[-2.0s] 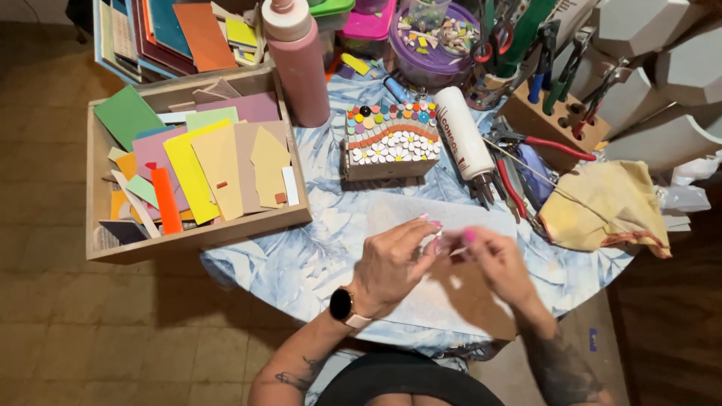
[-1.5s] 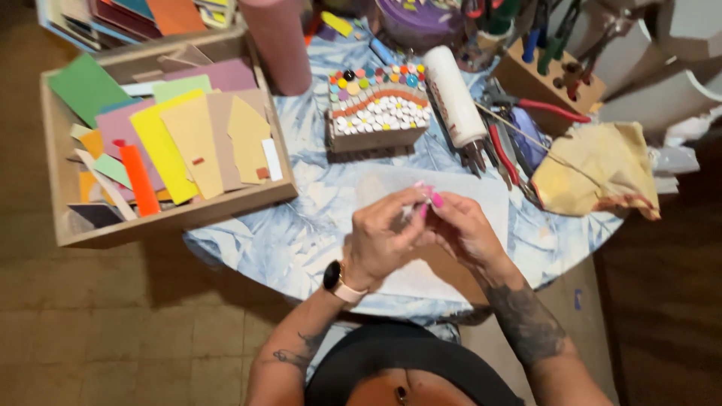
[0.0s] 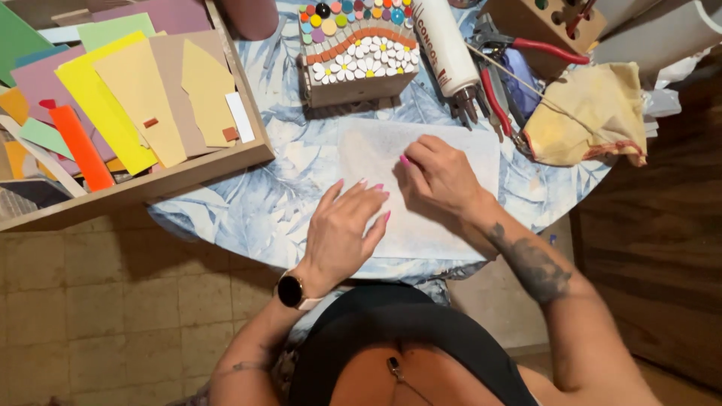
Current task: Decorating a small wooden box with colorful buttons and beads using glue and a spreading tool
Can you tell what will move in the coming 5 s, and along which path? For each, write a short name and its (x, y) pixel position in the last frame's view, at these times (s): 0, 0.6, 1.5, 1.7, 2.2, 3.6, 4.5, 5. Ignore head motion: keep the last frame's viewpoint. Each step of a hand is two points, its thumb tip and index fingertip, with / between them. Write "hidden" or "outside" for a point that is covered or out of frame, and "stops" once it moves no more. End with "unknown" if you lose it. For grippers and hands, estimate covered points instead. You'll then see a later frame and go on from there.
left hand: (386, 218)/(387, 197) (389, 239)/(383, 207) (398, 212)/(401, 184) (401, 208)/(409, 188) (403, 210)/(408, 193) (384, 229)/(381, 202) (403, 205)/(407, 191) (402, 204)/(401, 189)
right hand: (404, 159)/(408, 162) (424, 202)/(431, 205) (418, 196)/(421, 207) (409, 198)/(415, 209) (411, 194)/(415, 210) (381, 191)/(393, 190) (409, 191)/(413, 206) (411, 193)/(415, 206)

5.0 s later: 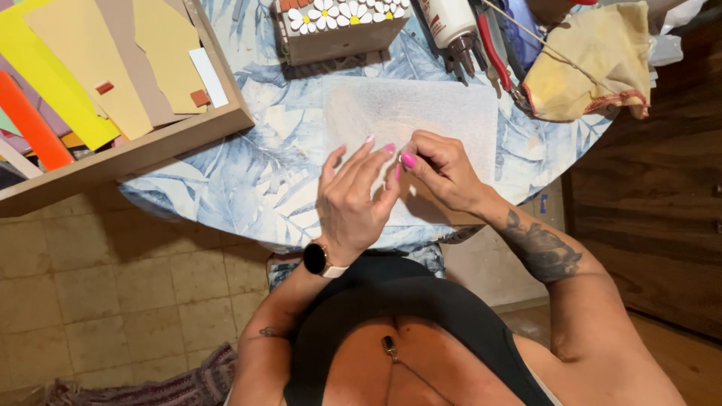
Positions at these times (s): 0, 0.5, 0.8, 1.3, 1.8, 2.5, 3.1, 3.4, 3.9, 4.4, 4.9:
left hand: (395, 169)/(393, 152) (379, 187)/(371, 163) (376, 185)/(369, 162) (398, 168)/(400, 148) (400, 168)/(401, 155) (379, 190)/(367, 162) (391, 169)/(396, 145) (389, 165)/(390, 152) (371, 188)/(361, 165) (364, 189)/(359, 166) (386, 171)/(391, 149)
right hand: (404, 156)/(409, 170) (350, 118)/(362, 120) (411, 163)/(416, 160) (405, 153)/(413, 166) (404, 151)/(410, 165) (355, 138)/(365, 134) (401, 152)/(405, 164) (398, 148)/(401, 164) (419, 165)/(424, 165) (378, 173)/(386, 171) (400, 152)/(403, 166)

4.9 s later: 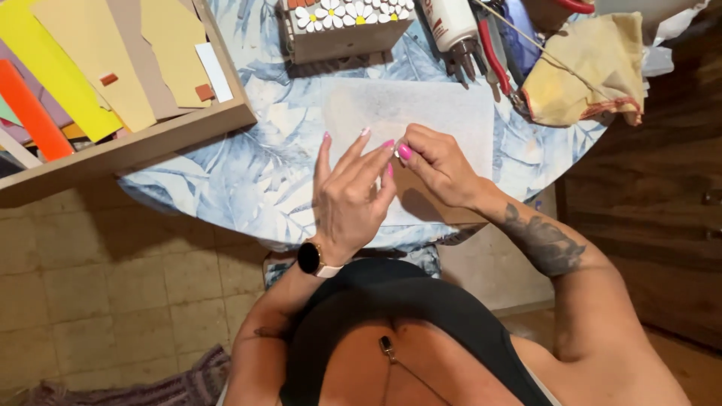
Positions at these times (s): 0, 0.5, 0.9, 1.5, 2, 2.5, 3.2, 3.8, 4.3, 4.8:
small white mosaic tile piece: (396, 152) (393, 154) hidden hidden hidden hidden (405, 169) (401, 172) hidden hidden
left hand: (389, 169)/(394, 147) (391, 164)/(392, 151) (376, 189)/(365, 167) (365, 194)/(365, 170) (372, 199)/(366, 170) (398, 186)/(393, 156) (401, 182)/(406, 161) (399, 182)/(403, 164) (359, 178)/(358, 149) (358, 179)/(356, 150)
right hand: (402, 150)/(405, 165) (397, 149)/(402, 165) (431, 162)/(437, 165) (405, 182)/(413, 185) (332, 109)/(346, 106) (435, 166)/(435, 167) (411, 165)/(407, 181) (408, 166)/(407, 191) (365, 126)/(381, 138) (360, 109)/(371, 122)

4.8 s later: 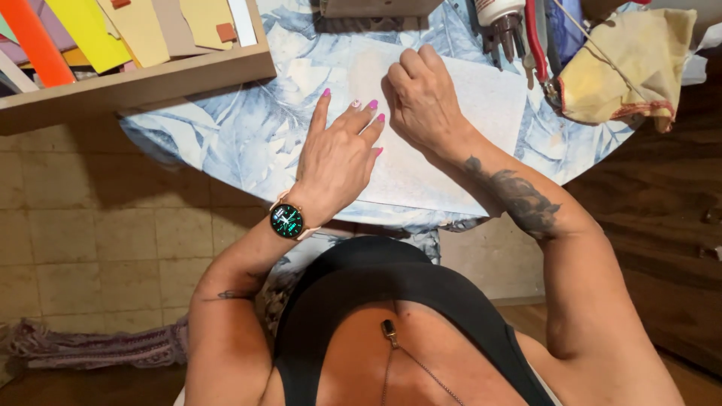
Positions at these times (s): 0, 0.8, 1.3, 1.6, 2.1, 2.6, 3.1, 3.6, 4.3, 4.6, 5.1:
small white mosaic tile piece: hidden (434, 130) (421, 139) (414, 142) (416, 145) hidden hidden hidden (421, 153) stops
left hand: (378, 149)/(380, 117) (386, 151)/(382, 118) (405, 158)/(414, 121) (411, 153)/(415, 138) (411, 155)/(417, 141) (400, 176)/(397, 140) (399, 178)/(397, 142) (397, 182)/(396, 143) (422, 163)/(426, 127) (422, 162)/(434, 138) (416, 160)/(430, 139)
right hand: (392, 72)/(402, 88) (437, 135)/(437, 144) (428, 133)/(419, 151) (421, 137)/(413, 160) (425, 139)/(414, 162) (406, 70)/(419, 75) (400, 93)/(409, 102) (411, 138)/(420, 128) (427, 155)/(422, 162) (429, 148)/(421, 161) (432, 149)/(424, 164)

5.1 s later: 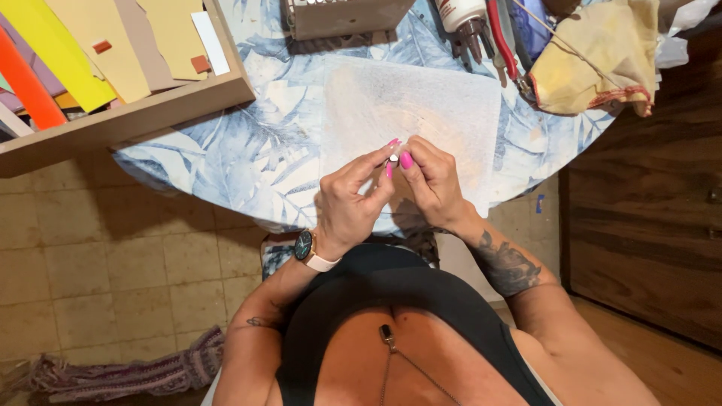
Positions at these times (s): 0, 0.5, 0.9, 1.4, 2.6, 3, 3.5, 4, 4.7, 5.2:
small white mosaic tile piece: (394, 159) (404, 151) (413, 115) (407, 45) (368, 27) (368, 25) (368, 26) (369, 29) (371, 30) (378, 36)
white glue bottle with brown nozzle: (461, 11) (461, 11) (461, 11) outside outside outside outside outside outside outside
left hand: (387, 169)/(397, 148) (400, 168)/(391, 153) (411, 119)/(412, 121) (412, 54)/(401, 46) (373, 28)/(365, 26) (372, 26)/(366, 27) (374, 27)/(368, 28) (371, 31)/(361, 33) (374, 32)/(367, 33) (384, 42)/(379, 33)
right hand: (402, 157)/(399, 172) (409, 153)/(411, 148) (428, 114)/(423, 108) outside outside outside outside outside outside outside

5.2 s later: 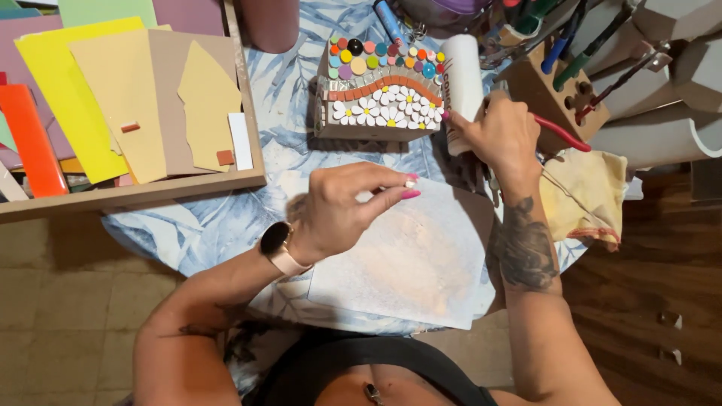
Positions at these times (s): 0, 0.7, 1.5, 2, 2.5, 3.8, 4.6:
small white mosaic tile piece: (410, 184) (403, 166) (400, 170) (401, 168) (402, 169) (345, 104) (340, 108)
left hand: (413, 190)/(411, 182) (392, 167)/(409, 170) (401, 163)/(407, 185) (392, 167)/(408, 185) (395, 169)/(409, 190) (402, 190)/(423, 214) (403, 193)/(421, 219)
right hand: (448, 115)/(490, 116) (401, 175)/(406, 165) (394, 173)/(404, 165) (398, 171)/(412, 168) (401, 168)/(411, 168) (352, 104)/(347, 96) (347, 113)/(341, 99)

